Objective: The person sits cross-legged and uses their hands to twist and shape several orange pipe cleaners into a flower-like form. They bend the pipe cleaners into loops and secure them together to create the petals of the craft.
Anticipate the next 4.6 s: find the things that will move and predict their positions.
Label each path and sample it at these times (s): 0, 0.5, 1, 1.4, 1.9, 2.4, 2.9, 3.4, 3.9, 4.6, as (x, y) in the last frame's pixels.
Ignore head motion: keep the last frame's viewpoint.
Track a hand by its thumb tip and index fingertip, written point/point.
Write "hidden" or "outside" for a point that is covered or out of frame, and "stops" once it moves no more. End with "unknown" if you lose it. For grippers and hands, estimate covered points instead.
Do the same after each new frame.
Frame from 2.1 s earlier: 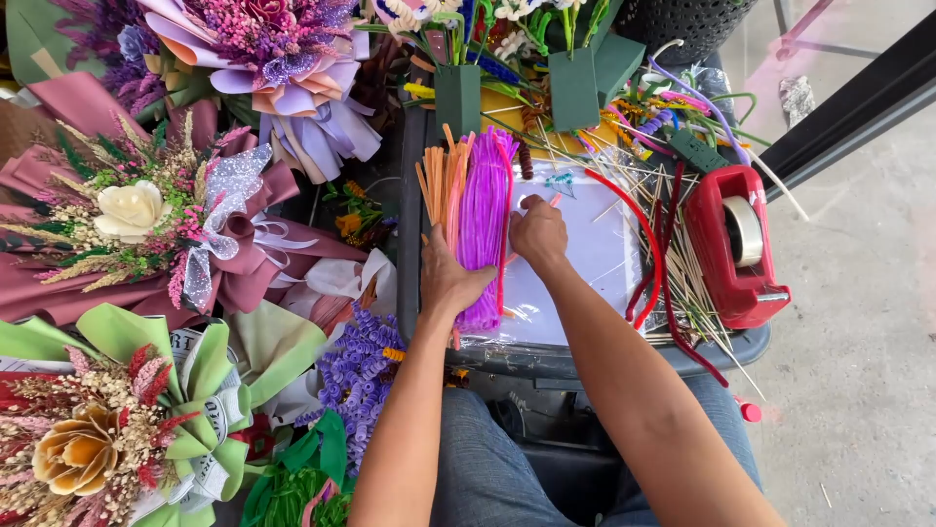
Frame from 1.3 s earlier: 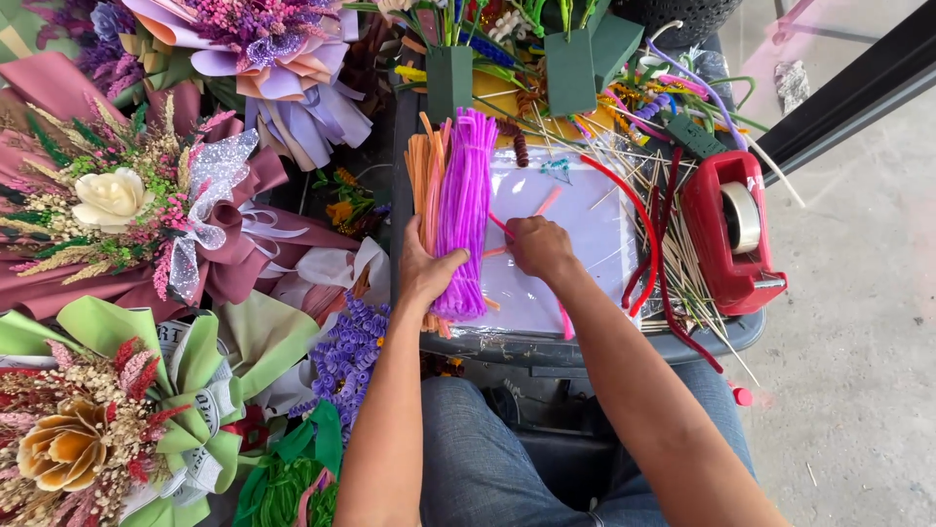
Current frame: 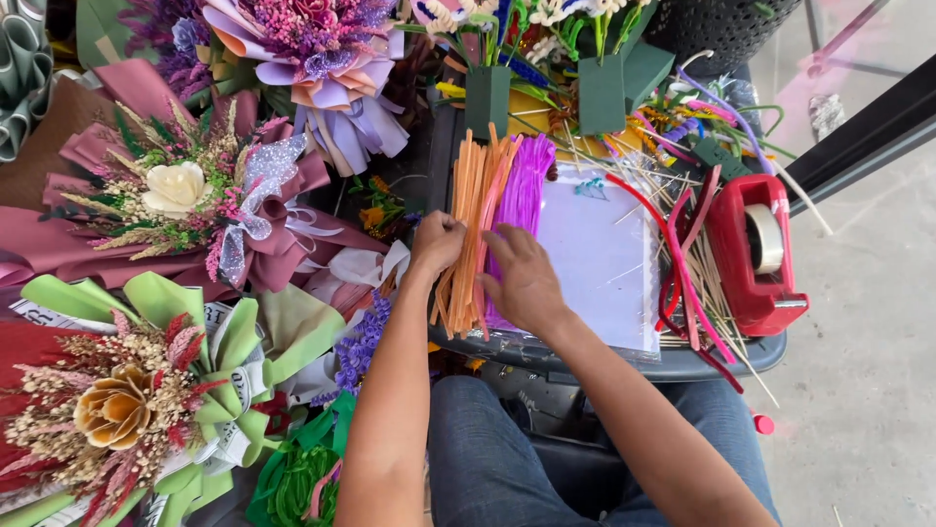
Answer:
purple pipe cleaner bundle: (522, 202) (525, 200) (518, 222) stops
large orange pipe cleaner bundle: (471, 227) (470, 221) (470, 216) (475, 208) (475, 216) (471, 233) stops
small bunch of orange pipe cleaners: hidden hidden (438, 241) (437, 253) (453, 246) (397, 252) (448, 293) (596, 426) (601, 447) (542, 438)
bent orange pipe cleaner: hidden hidden hidden hidden hidden hidden hidden (669, 487) outside (648, 288)
left hand: (465, 222)/(460, 227) (455, 231)/(460, 240) (444, 228)/(448, 233) (437, 227)/(445, 237) (459, 237)/(456, 245) (401, 229)/(404, 225) (460, 269)/(473, 268) (605, 408)/(621, 443) (621, 441)/(651, 467) (554, 410)/(570, 437)
right hand: (476, 278)/(480, 234) (455, 291)/(466, 249) (446, 293)/(441, 241) (449, 293)/(443, 240) (465, 284)/(477, 227) (522, 263)/(553, 221) (661, 268)/(684, 243) (622, 369)/(586, 368) (627, 394)/(607, 396) (654, 219)/(684, 218)

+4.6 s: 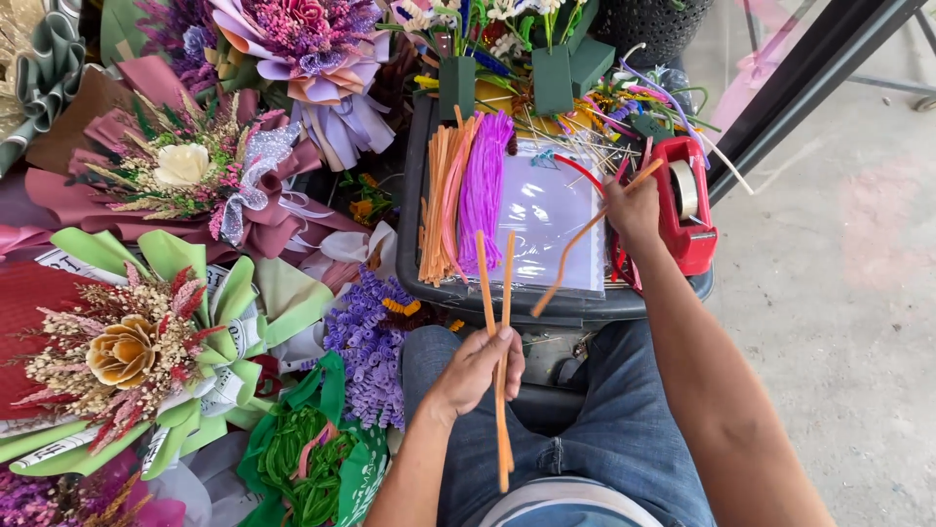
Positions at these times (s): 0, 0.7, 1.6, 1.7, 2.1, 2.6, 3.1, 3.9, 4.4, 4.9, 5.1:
small bunch of orange pipe cleaners: (499, 351) (537, 368) (553, 349) (562, 326) (562, 281) (567, 269) (560, 269) (569, 283) (577, 289) (571, 281) (558, 273)
left hand: (509, 327)/(523, 350) (555, 345)/(564, 371) (554, 342)/(566, 341) (558, 331)/(572, 338) (553, 288)/(558, 308) (555, 271)/(563, 277) (537, 285)/(552, 285) (574, 272)/(592, 283) (594, 276)/(588, 317) (576, 272)/(568, 303) (566, 266)/(580, 276)
right hand: (598, 178)/(626, 180) (550, 273)/(529, 281) (585, 254)/(562, 258) (600, 227)/(579, 232) (619, 216)/(674, 171) (570, 268)/(570, 270) (581, 260)/(578, 261) (572, 242)/(571, 243) (577, 237)/(574, 238) (569, 234)/(566, 230) (587, 268)/(587, 254)

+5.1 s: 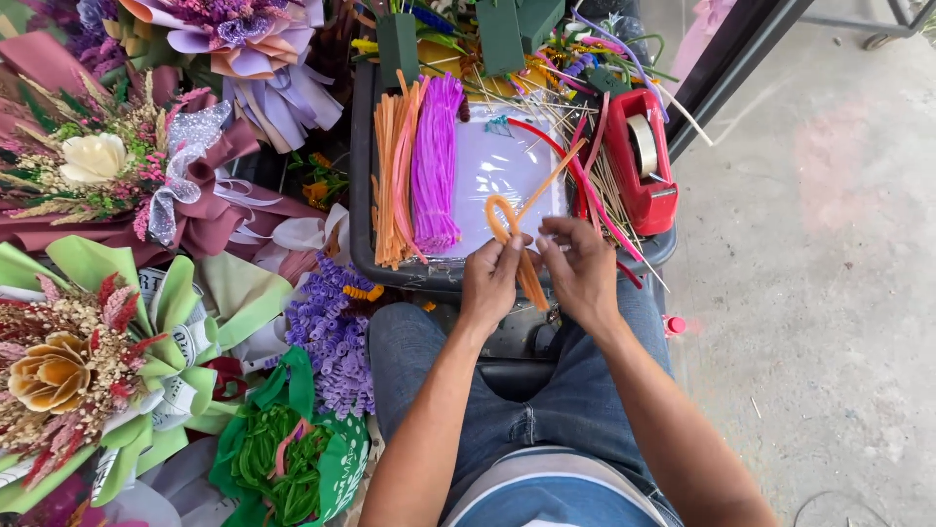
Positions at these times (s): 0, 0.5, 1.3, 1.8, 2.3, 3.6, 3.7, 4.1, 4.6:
small bunch of orange pipe cleaners: (515, 246) (542, 238) (563, 215) (547, 211) (556, 228) (531, 239) (527, 240) (532, 277) (563, 338)
left hand: (522, 238)/(539, 248) (531, 241)/(539, 269) (487, 285)/(489, 310) (487, 290)/(488, 313) (524, 320)/(528, 333) (545, 244)/(561, 266) (549, 240)/(564, 255) (516, 233)/(513, 256) (565, 349)/(566, 314)
right hand: (544, 238)/(544, 223) (546, 257)/(535, 293) (565, 237)/(546, 252) (550, 235)/(530, 250) (561, 254)/(543, 270) (531, 279)/(530, 305) (527, 280)/(530, 317) (558, 300)/(564, 333) (559, 336)/(581, 365)

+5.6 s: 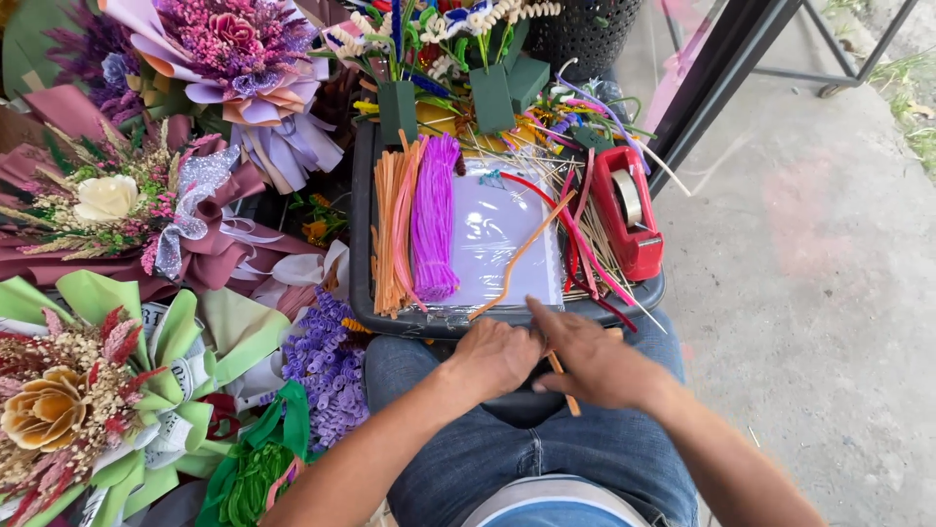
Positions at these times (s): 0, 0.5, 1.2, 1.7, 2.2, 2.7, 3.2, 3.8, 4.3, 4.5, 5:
small bunch of orange pipe cleaners: (553, 359) (528, 361) (542, 369) (541, 376) (532, 351) (513, 266) (493, 270) (535, 309) (534, 324) (535, 324) (538, 309)
left hand: (537, 354)/(528, 353) (511, 361)/(501, 366) (531, 377)/(520, 369) (541, 387)/(511, 378) (506, 359)/(480, 349) (488, 250)/(511, 251) (487, 233)/(502, 239) (542, 301)/(545, 316) (529, 301)/(537, 302) (534, 302)/(536, 301) (502, 291)/(506, 293)
right hand: (539, 391)/(531, 299) (545, 366)/(556, 377) (543, 369)/(567, 386) (542, 376)/(565, 393) (559, 360)/(569, 376) (534, 301)/(541, 306) (522, 343)/(531, 353) (541, 278)/(529, 281) (526, 281)/(517, 289) (530, 284)/(522, 281) (600, 266)/(601, 268)

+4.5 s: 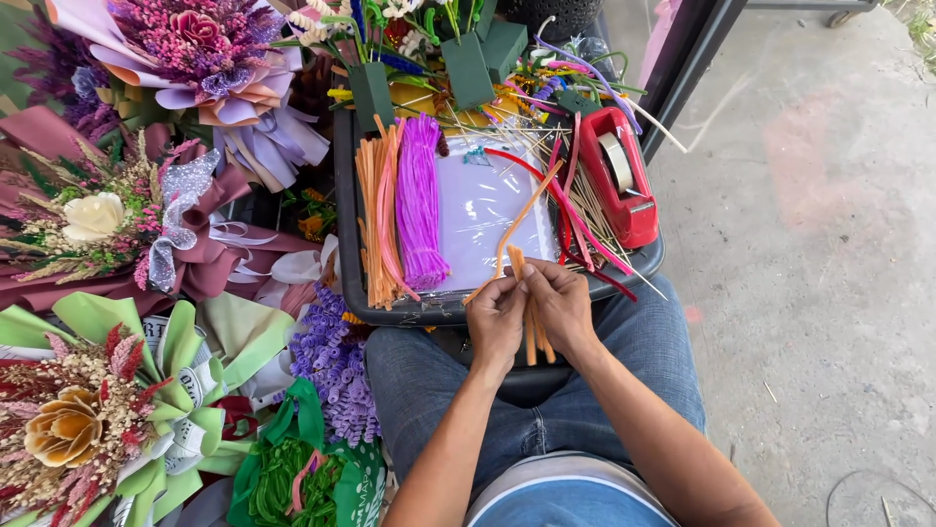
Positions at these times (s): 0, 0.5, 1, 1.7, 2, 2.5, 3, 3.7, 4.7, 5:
small bunch of orange pipe cleaners: (528, 305) (531, 288) (540, 293) (537, 298) (535, 279) (541, 292) (541, 291) (512, 271) (532, 284) (526, 300)
left hand: (527, 281)/(529, 280) (493, 273)/(497, 275) (523, 296)/(530, 295) (516, 298)/(522, 306) (514, 282)/(525, 285) (524, 281)/(528, 278) (525, 273)/(530, 270) (492, 249)/(505, 257) (509, 260)/(524, 257) (489, 264)/(506, 261)
right hand: (518, 264)/(511, 261) (590, 238)/(592, 240) (534, 265)/(539, 266) (545, 303)/(532, 297) (546, 285)/(542, 282) (531, 272)/(533, 280) (525, 263)/(531, 274) (517, 285)/(506, 250) (521, 285)/(514, 297) (509, 290)/(511, 308)

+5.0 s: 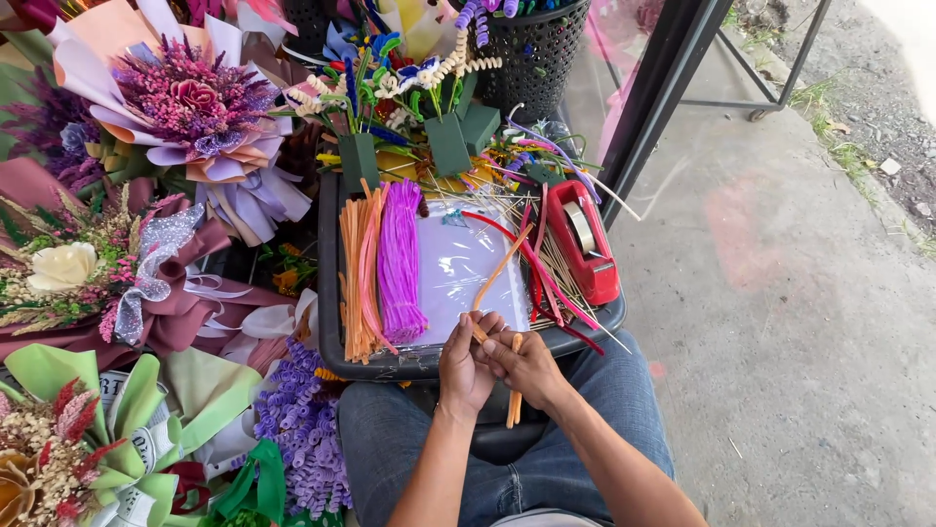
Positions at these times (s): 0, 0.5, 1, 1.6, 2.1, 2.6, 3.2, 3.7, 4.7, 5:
small bunch of orange pipe cleaners: (500, 351) (497, 348) (524, 341) (506, 337) (507, 347) (504, 349) (481, 338) (482, 353) (483, 340) (478, 339)
left hand: (465, 316)/(481, 314) (462, 318)/(469, 312) (527, 350)/(536, 354) (497, 336)/(502, 338) (501, 330)/(506, 335) (501, 325)/(508, 327) (484, 334)/(488, 335) (476, 326)/(485, 330) (474, 322)/(487, 319) (479, 333)/(482, 341)
right hand: (484, 342)/(486, 359) (483, 341)/(481, 360) (509, 290)/(504, 282) (518, 337)/(517, 340) (505, 321)/(506, 319) (499, 318)/(497, 321) (495, 360)/(487, 322) (479, 346)/(491, 368) (492, 346)/(490, 349) (496, 341)/(496, 344)

